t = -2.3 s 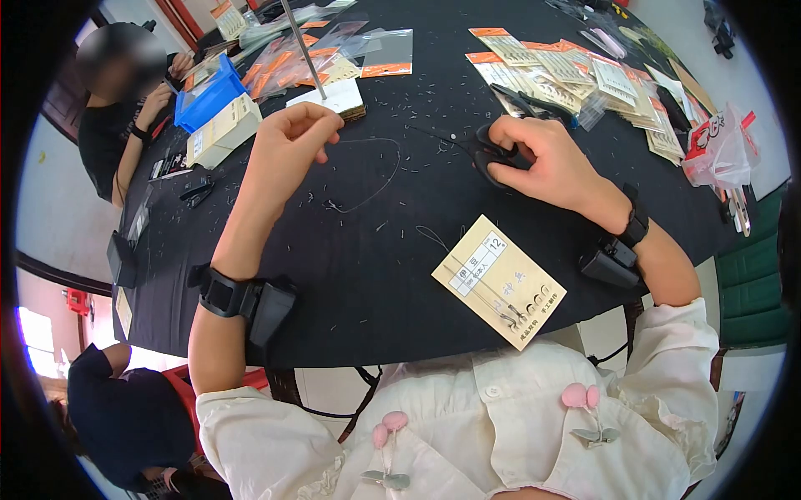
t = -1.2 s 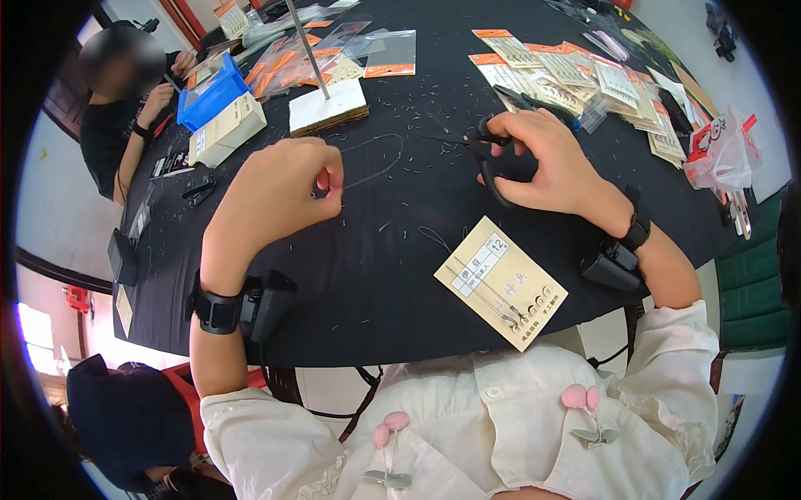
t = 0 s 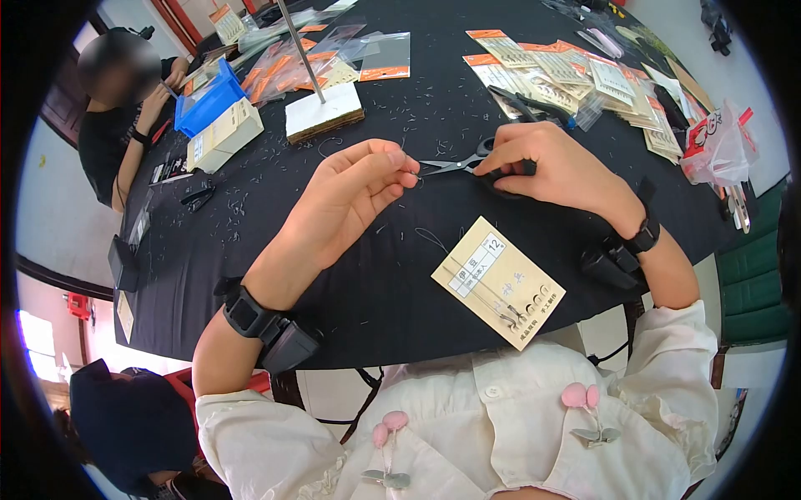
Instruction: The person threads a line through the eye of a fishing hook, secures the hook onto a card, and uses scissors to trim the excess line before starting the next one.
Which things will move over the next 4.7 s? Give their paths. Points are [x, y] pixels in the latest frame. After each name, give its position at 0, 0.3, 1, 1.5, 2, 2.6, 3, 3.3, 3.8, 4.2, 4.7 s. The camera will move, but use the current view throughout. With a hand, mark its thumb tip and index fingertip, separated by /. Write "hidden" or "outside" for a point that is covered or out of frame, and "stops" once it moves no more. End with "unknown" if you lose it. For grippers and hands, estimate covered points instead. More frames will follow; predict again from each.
fishing hook with line: [405, 160] [424, 175] [454, 204] [457, 211] [450, 203] [450, 202] [453, 197] [456, 205] [460, 206] [454, 203] [446, 173]
left hand: [391, 152]/[402, 157] [405, 161]/[412, 164] [430, 188]/[441, 181] [447, 212]/[452, 200] [441, 206]/[440, 198] [442, 204]/[441, 195] [444, 208]/[443, 198] [445, 216]/[447, 201] [448, 215]/[450, 205] [446, 211]/[447, 201] [398, 170]/[401, 156]
right hand: [503, 186]/[487, 173] [483, 189]/[470, 177] [465, 222]/[458, 217] [469, 221]/[457, 223] [467, 226]/[465, 211] [466, 217]/[466, 207] [471, 216]/[473, 203] [475, 215]/[477, 207] [477, 219]/[478, 213] [475, 213]/[478, 204] [477, 203]/[482, 194]

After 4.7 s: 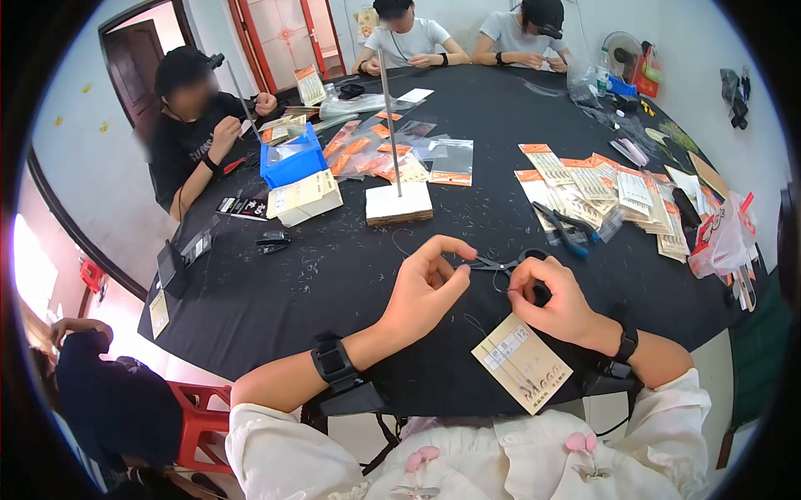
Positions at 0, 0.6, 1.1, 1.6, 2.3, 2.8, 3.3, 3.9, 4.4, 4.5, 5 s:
blue-handled pliers: [564, 225] [564, 225] [564, 225] [564, 225] [562, 210] [520, 253] [509, 272] stops
fishing hook with line: [496, 275] [501, 298] [499, 306] [471, 263] [469, 256] stops
left hand: [463, 268]/[465, 258] [491, 303]/[497, 294] [489, 310]/[491, 305] [466, 260]/[470, 265] [463, 254]/[469, 260] stops
right hand: [514, 299]/[519, 293] [511, 307]/[515, 301] [511, 308]/[515, 303] [546, 251]/[551, 248] [563, 221]/[571, 228] [528, 281]/[536, 283] [518, 304]/[534, 294] [526, 279]/[527, 290] [521, 297]/[535, 292] [520, 300]/[535, 292] [523, 285]/[529, 286]

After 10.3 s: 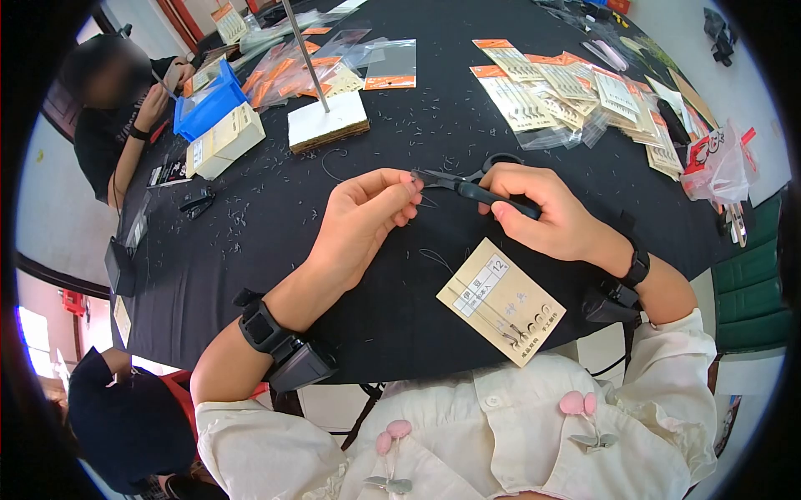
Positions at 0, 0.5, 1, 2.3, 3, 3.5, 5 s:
black scissors: [477, 177] [477, 177] [477, 177] [477, 177] [483, 183] [487, 151] [475, 196]
blue-handled pliers: [478, 192] [478, 192] [481, 197] [488, 167] [523, 142] stops
fishing hook with line: [414, 176] [415, 176] [415, 182] [412, 179] [417, 180] [412, 177] [426, 190]
left hand: [408, 185]/[415, 182] [409, 185]/[413, 184] [411, 191]/[413, 190] [410, 187]/[411, 189] [414, 185]/[419, 190] [409, 181]/[415, 186] [425, 198]/[428, 196]
right hand: [492, 212]/[503, 211] [493, 213]/[503, 209] [494, 215]/[502, 221] [508, 192]/[518, 197] [519, 206]/[534, 177] [520, 195]/[524, 169] [496, 228]/[506, 196]

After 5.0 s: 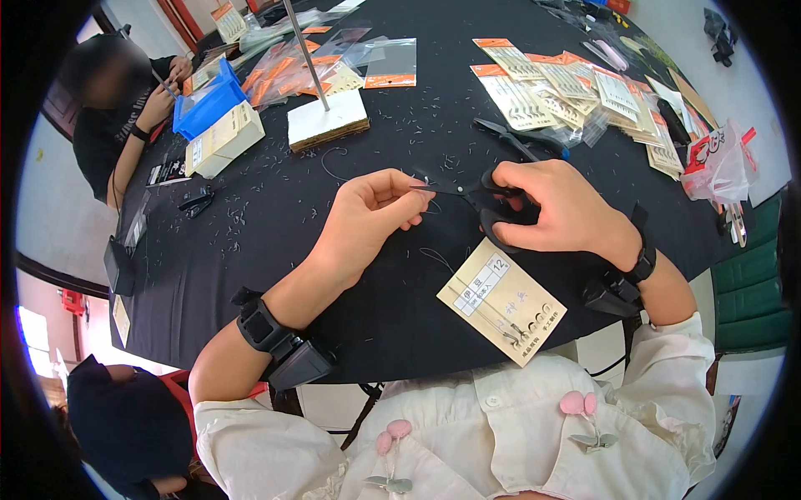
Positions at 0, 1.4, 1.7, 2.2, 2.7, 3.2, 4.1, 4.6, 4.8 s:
black scissors: [476, 195] [502, 206] [506, 202] [501, 207] [509, 201] [520, 176] [479, 191] stops
fishing hook with line: [427, 189] [461, 234] [462, 229] [462, 227] [460, 219] [428, 179] stops
left hand: [425, 197]/[428, 195] [451, 247]/[452, 247] [450, 240]/[455, 229] [453, 241]/[453, 228] [453, 224]/[456, 229] [421, 184]/[431, 189] stops
right hand: [497, 227]/[507, 195] [472, 234]/[483, 208] [474, 228]/[485, 206] [474, 235]/[481, 211] [476, 227]/[492, 203] [485, 206]/[501, 168] [500, 218]/[510, 194] stops

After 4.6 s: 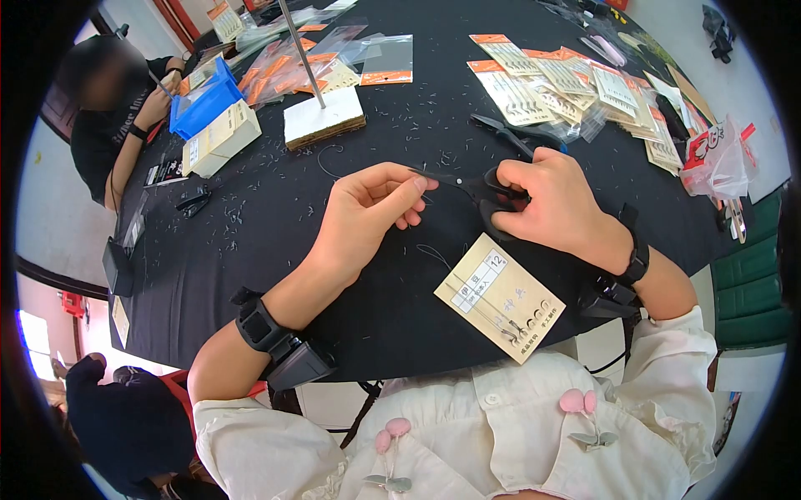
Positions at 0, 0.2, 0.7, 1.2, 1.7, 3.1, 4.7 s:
black scissors: [476, 187] [476, 187] [476, 188] [488, 175] [500, 161] [485, 160] [497, 121]
right hand: [497, 211]/[508, 193] [497, 208]/[510, 193] [497, 208]/[512, 193] [495, 193]/[515, 184] [487, 208]/[504, 153] [518, 158]/[511, 123] [537, 141]/[527, 93]

